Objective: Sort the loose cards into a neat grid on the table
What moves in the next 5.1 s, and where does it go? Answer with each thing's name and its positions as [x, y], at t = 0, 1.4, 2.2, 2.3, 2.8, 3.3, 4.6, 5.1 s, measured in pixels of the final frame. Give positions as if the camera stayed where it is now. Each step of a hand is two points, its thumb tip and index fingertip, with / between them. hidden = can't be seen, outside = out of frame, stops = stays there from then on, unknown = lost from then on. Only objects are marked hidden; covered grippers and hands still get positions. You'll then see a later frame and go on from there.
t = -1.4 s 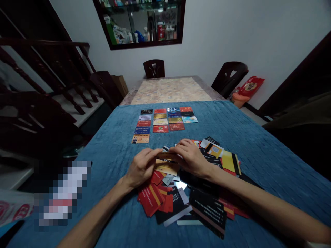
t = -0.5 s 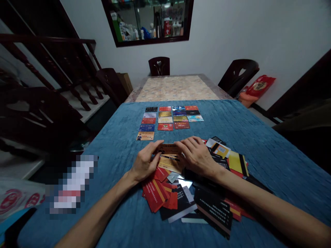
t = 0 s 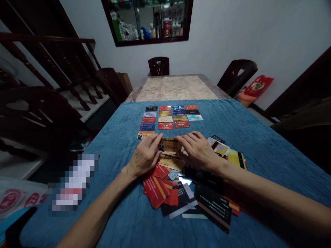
orange card with portrait: [169, 145] [145, 135] stops
left hand: [159, 150]/[165, 133] [139, 140]/[143, 131] [140, 138]/[143, 134] [139, 137]/[143, 134] [139, 137]/[140, 136] [140, 136]/[140, 135] [169, 148]/[172, 145] [165, 141]/[166, 143]
right hand: [178, 148]/[174, 140] [152, 139]/[152, 134] [151, 138]/[152, 136] [151, 138]/[152, 137] [154, 137]/[152, 136] [163, 137]/[159, 136] [177, 148]/[175, 144] [175, 148]/[175, 145]

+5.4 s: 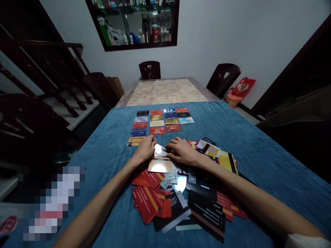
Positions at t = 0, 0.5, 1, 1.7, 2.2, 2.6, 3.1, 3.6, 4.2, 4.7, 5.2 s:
silver-grey card: [161, 149] [161, 149] [163, 150] [165, 148] [167, 142] [165, 136] [166, 140] [165, 144] [160, 142] [158, 139] [156, 129]
left hand: [152, 142]/[155, 145] [152, 139]/[156, 140] [154, 145]/[159, 147] [164, 153]/[162, 153] [160, 146]/[165, 146] [166, 144]/[166, 143] [159, 143]/[161, 135] [156, 145]/[165, 139] [152, 144]/[161, 138] [151, 141]/[159, 133] [150, 136]/[154, 123]
right hand: [166, 155]/[165, 149] [164, 158]/[162, 146] [168, 154]/[165, 150] [169, 149]/[168, 150] [172, 148]/[170, 143] [171, 141]/[170, 142] [174, 136]/[172, 138] [174, 142]/[168, 140] [170, 144]/[164, 139] [167, 139]/[160, 133] [161, 134]/[158, 125]

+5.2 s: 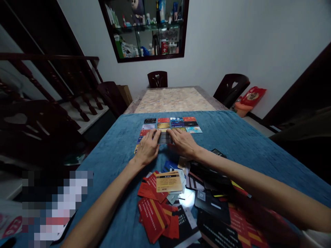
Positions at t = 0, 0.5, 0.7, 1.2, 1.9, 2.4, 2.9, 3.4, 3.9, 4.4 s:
silver-grey card: [164, 138] [152, 124] [149, 124] [149, 125] stops
left hand: [157, 144]/[162, 131] [148, 130]/[152, 121] [145, 129]/[149, 121] [144, 129]/[148, 124] [144, 129]/[148, 126] [145, 128]/[148, 127] [144, 128]/[148, 124] [169, 151]/[168, 149] [179, 172]/[172, 161] [180, 186]/[173, 167]
right hand: [168, 143]/[166, 134] [157, 130]/[156, 121] [155, 128]/[155, 123] [153, 129]/[153, 126] [154, 129]/[153, 127] [154, 128]/[153, 127] [159, 127]/[156, 125] [183, 141]/[179, 138] [214, 153]/[212, 147] [213, 167]/[216, 146]

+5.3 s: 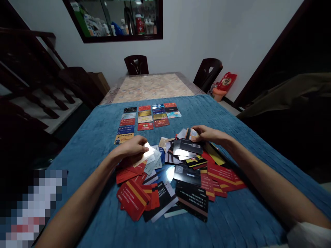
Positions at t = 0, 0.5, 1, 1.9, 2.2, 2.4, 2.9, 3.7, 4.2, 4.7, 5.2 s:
red card: hidden hidden hidden hidden hidden hidden [161, 182] [157, 169] [162, 167] [169, 164] [165, 168]
orange card with black stripe: [142, 155] [139, 141] [165, 153] [164, 155] [167, 147] [173, 145] [170, 137] stops
pile of assorted loose cards: [177, 173] [176, 172] [178, 179] [179, 174] [179, 173] [180, 172] [181, 171] [186, 166] stops
left hand: [149, 150]/[145, 150] [145, 135]/[141, 134] [162, 145]/[164, 141] [155, 217]/[173, 174] [164, 175]/[175, 160] [176, 164]/[181, 154] [132, 208]/[136, 162] [148, 169]/[152, 155] [151, 172]/[158, 154] [167, 174]/[172, 163] [163, 177]/[167, 176]
right hand: [190, 142]/[187, 136] [191, 133]/[191, 128] [186, 142]/[185, 134] [192, 166]/[180, 160] [189, 179]/[178, 160] [189, 227]/[168, 192] [188, 181]/[179, 161] [170, 189]/[162, 174] [179, 171]/[176, 168] [176, 160]/[174, 160] [176, 178]/[170, 168]

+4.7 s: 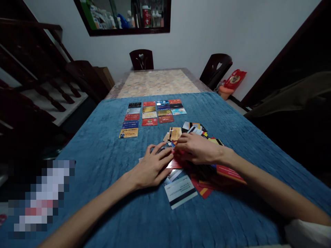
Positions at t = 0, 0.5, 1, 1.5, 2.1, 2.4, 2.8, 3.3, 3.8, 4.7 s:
red card: [173, 160] [169, 163] [168, 160] [168, 160] [164, 148] [164, 147] [165, 148] [153, 146] [151, 146] [150, 140]
left hand: [171, 169]/[176, 158] [167, 172]/[171, 171] [165, 174]/[172, 164] [161, 163]/[167, 161] [153, 150]/[159, 149] [155, 151]/[161, 151] [155, 151]/[159, 149] [149, 148]/[153, 146] [142, 148]/[149, 141] [145, 143]/[150, 137]
right hand: [180, 156]/[178, 155] [179, 174]/[174, 164] [177, 171]/[173, 166] [180, 162]/[176, 163] [175, 149]/[175, 152] [174, 145]/[170, 145] [173, 144]/[169, 146] [151, 147]/[155, 147] [160, 146]/[157, 146] [157, 142]/[152, 137]

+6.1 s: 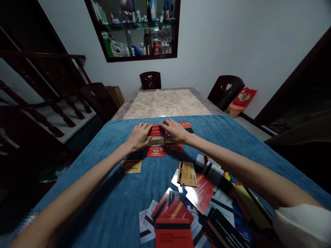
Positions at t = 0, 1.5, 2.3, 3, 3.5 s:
left hand: [151, 136]/[154, 127] [150, 130]/[154, 128] [159, 134]/[162, 130] [189, 186]/[193, 178] [180, 184]/[182, 186]
right hand: [163, 135]/[160, 128] [162, 128]/[160, 127] [173, 136]/[169, 135] [196, 171]/[183, 169] [193, 179]/[187, 174]

